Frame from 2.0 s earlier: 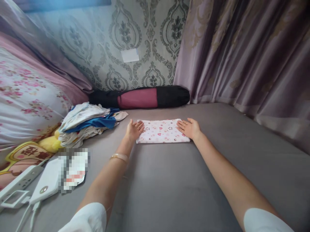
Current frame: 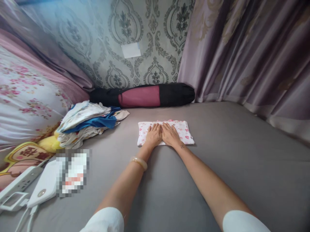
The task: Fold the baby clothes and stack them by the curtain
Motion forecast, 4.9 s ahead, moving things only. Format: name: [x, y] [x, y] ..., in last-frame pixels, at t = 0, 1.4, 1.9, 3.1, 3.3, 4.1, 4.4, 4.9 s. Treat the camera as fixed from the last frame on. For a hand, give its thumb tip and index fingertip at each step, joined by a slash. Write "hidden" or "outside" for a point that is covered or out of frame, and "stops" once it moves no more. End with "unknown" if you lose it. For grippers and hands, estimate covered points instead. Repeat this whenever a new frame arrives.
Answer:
left hand: [162, 131]/[163, 125] [157, 129]/[152, 124] [155, 129]/[150, 123] [150, 128]/[144, 124] [152, 129]/[146, 124] [157, 131]/[152, 125] [158, 130]/[152, 124] [162, 133]/[157, 127]
right hand: [163, 131]/[161, 125] [169, 129]/[171, 122] [173, 129]/[174, 122] [179, 126]/[182, 122] [177, 127]/[180, 122] [172, 128]/[176, 123] [172, 128]/[175, 122] [168, 130]/[171, 124]

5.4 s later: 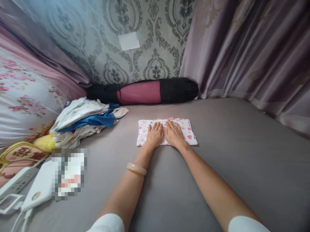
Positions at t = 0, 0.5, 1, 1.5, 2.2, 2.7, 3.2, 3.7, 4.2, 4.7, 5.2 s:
left hand: [163, 131]/[163, 125] [158, 130]/[158, 124] [150, 128]/[152, 123] [156, 127]/[153, 122] [154, 126]/[150, 121] [149, 124]/[150, 125] [147, 123]/[150, 122] [147, 124]/[149, 124] [147, 123]/[149, 122] [146, 123]/[148, 121] [142, 121]/[145, 118]
right hand: [166, 129]/[166, 122] [161, 130]/[161, 123] [158, 133]/[158, 126] [164, 128]/[166, 121] [171, 125]/[175, 119] [175, 123]/[173, 120] [177, 122]/[174, 120] [177, 124]/[176, 120] [178, 123]/[176, 121] [182, 122]/[179, 119] [188, 118]/[183, 116]

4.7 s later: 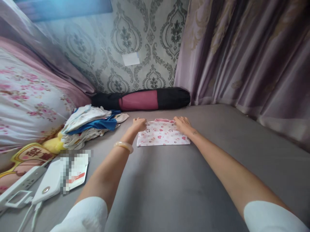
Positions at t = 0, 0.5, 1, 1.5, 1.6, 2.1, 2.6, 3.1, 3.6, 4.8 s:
pink patterned baby garment: [163, 133] [162, 131] [162, 123] [163, 140] [164, 142] [164, 146] stops
left hand: [145, 126]/[146, 124] [142, 123]/[145, 121] [140, 119]/[145, 115] [138, 143]/[145, 139] [137, 148]/[145, 144] [140, 156]/[143, 155] [162, 140]/[161, 133] [157, 139]/[155, 134] [162, 136]/[160, 129] [147, 137]/[144, 133]
right hand: [177, 124]/[174, 122] [181, 120]/[177, 119] [186, 117]/[179, 116] [189, 142]/[182, 141] [190, 147]/[181, 145] [189, 155]/[185, 156] [165, 142]/[163, 134] [169, 139]/[170, 133] [166, 137]/[165, 129] [182, 136]/[183, 130]

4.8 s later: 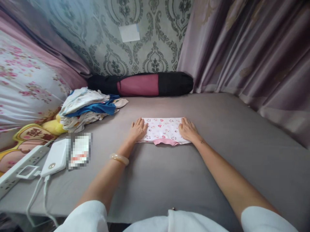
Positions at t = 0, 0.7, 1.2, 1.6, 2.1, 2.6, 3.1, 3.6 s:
left hand: [147, 123]/[144, 119] [160, 126]/[156, 120] [138, 129]/[135, 124] [133, 129]/[130, 125] [128, 129]/[127, 125] [127, 129]/[127, 125] [142, 135]/[145, 129] [142, 135]/[145, 129]
right hand: [181, 123]/[183, 117] [170, 125]/[171, 119] [160, 122]/[163, 117] [151, 124]/[154, 118] [142, 125]/[146, 118] [133, 125]/[135, 120] [154, 125]/[156, 117] [172, 125]/[174, 119]

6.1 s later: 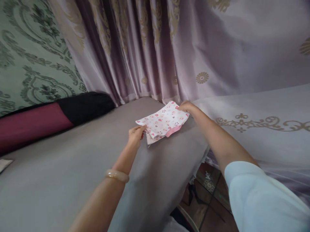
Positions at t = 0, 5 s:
pink patterned baby garment: [163, 121] [139, 143]
left hand: [147, 126]/[145, 128] outside

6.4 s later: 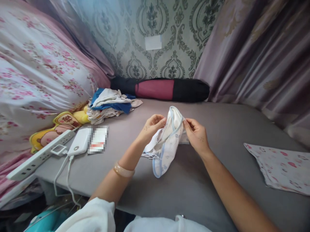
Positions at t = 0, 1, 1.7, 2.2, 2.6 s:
white baby top with blue trim: [166, 140] [186, 136] [187, 122] [189, 106] [182, 121]
left hand: [168, 119]/[165, 120] [158, 118]/[156, 117] [157, 88]/[155, 88] [165, 82]/[161, 85] [165, 87]/[162, 89]
right hand: [184, 121]/[181, 121] [210, 114]/[206, 113] [226, 97]/[217, 99] [226, 81]/[217, 87] [212, 92]/[208, 96]

